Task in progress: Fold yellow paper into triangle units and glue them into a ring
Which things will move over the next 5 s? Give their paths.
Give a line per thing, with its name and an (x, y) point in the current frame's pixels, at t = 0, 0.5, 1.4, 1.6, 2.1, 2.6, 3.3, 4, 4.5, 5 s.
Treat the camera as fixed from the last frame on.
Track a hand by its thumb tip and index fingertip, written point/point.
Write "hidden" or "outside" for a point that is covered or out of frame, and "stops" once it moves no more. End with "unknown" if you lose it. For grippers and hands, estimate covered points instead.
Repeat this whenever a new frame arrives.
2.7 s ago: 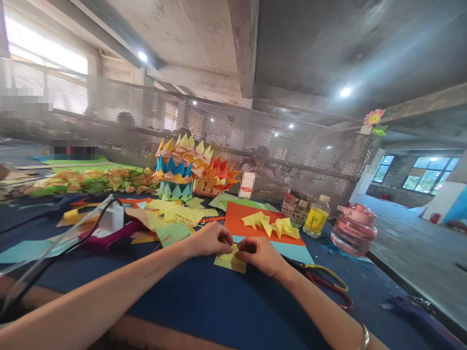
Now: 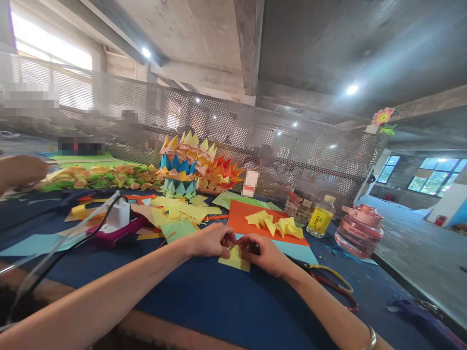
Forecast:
left hand: (227, 256)/(234, 246) (231, 252)/(235, 251) (224, 251)/(227, 257) (226, 250)/(228, 258) (216, 251)/(227, 262) (219, 254)/(226, 262) (224, 265)/(225, 268) (225, 239)/(234, 244) (239, 250)/(230, 254) (236, 253)/(225, 252)
right hand: (245, 256)/(238, 248) (242, 253)/(239, 251) (245, 257)/(238, 261) (242, 257)/(238, 262) (253, 260)/(238, 266) (252, 258)/(249, 266) (251, 258)/(249, 266) (241, 256)/(242, 253) (237, 244)/(241, 245) (234, 252)/(242, 258)

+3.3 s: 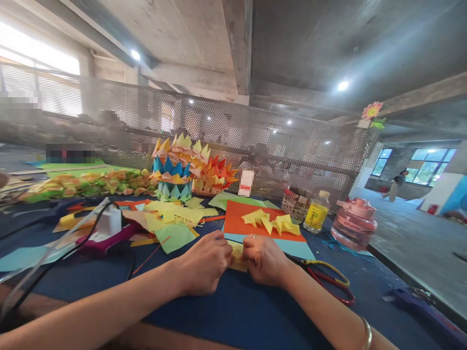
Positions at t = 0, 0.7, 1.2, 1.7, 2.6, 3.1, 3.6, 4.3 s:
folded yellow paper unit: (236, 251) (233, 247) (233, 244) (232, 249) (233, 237) (230, 237) (236, 232) (262, 224)
left hand: (220, 266)/(222, 269) (221, 240)/(230, 245) (235, 250)/(226, 255) (232, 253)/(221, 253) (234, 244)/(223, 247) (235, 245)/(222, 249) (233, 238)/(219, 246) (225, 240)/(226, 241)
right hand: (247, 258)/(246, 266) (237, 256)/(239, 253) (233, 244)/(237, 245) (230, 252)/(238, 258) (236, 242)/(239, 247) (234, 242)/(237, 249) (243, 233)/(244, 240) (261, 233)/(253, 235)

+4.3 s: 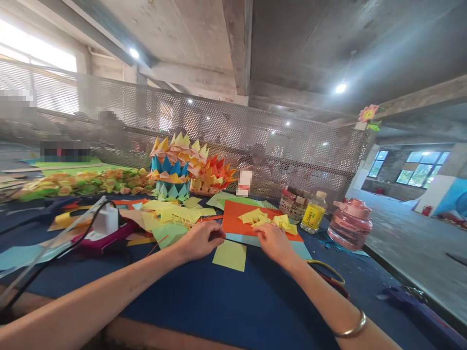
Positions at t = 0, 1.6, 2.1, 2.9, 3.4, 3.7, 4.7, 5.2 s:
yellow paper square: (230, 255) (229, 229) (232, 225) (231, 229) stops
right hand: (259, 233)/(251, 235) (237, 239)/(237, 232) (238, 229)/(244, 237) (239, 226)/(245, 238) (240, 226)/(248, 240) (238, 229)/(248, 242) (232, 236)/(236, 243) (238, 229)/(245, 244)

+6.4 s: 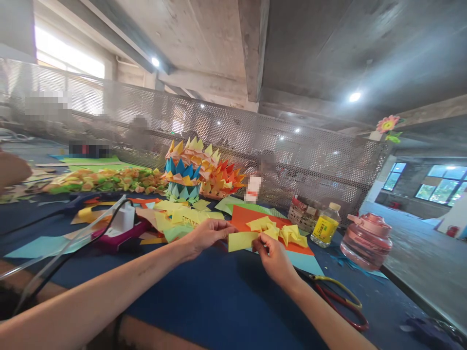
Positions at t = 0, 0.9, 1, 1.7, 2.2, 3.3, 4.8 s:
yellow paper square: (243, 241) (247, 237) (245, 238) (228, 256) (231, 243) (236, 240) (240, 237)
left hand: (241, 229)/(240, 235) (239, 235)/(242, 232) (238, 240)/(242, 233) (236, 267)/(243, 252) (238, 246)/(240, 238) (240, 260)/(246, 246) (243, 258)/(245, 249)
right hand: (254, 239)/(256, 252) (256, 235)/(256, 249) (256, 236)/(256, 249) (240, 262)/(226, 252) (244, 254)/(237, 255) (242, 250)/(246, 254) (244, 246)/(256, 231)

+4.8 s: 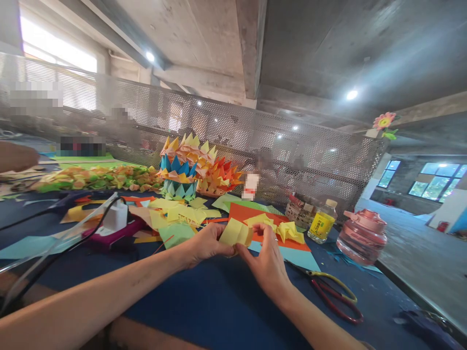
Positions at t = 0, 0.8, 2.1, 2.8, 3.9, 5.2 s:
left hand: (240, 255)/(242, 246) (243, 251)/(239, 251) (241, 253)/(237, 253) (243, 251)/(238, 252) (236, 248)/(243, 236) (239, 239)/(232, 238)
right hand: (241, 243)/(253, 227) (243, 237)/(244, 244) (241, 240)/(240, 248) (245, 234)/(252, 248) (243, 235)/(246, 247) (238, 245)/(241, 255)

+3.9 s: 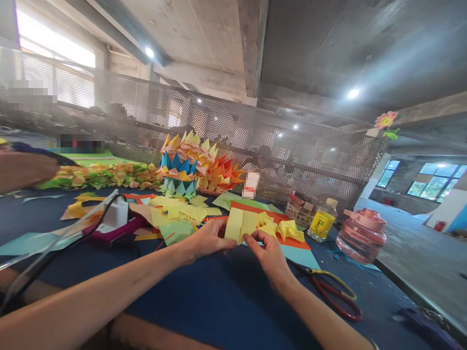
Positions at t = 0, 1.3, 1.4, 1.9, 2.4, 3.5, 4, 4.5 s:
left hand: (238, 245)/(244, 234) (240, 237)/(233, 236) (240, 237)/(232, 234) (238, 241)/(236, 240) (241, 238)/(233, 238) (241, 238)/(232, 236) (240, 237)/(232, 237) (241, 240)/(235, 234)
right hand: (244, 233)/(247, 245) (239, 243)/(242, 253) (239, 244)/(241, 253) (241, 243)/(243, 251) (239, 243)/(240, 253) (237, 244)/(238, 254) (236, 244)/(235, 253) (237, 245)/(237, 250)

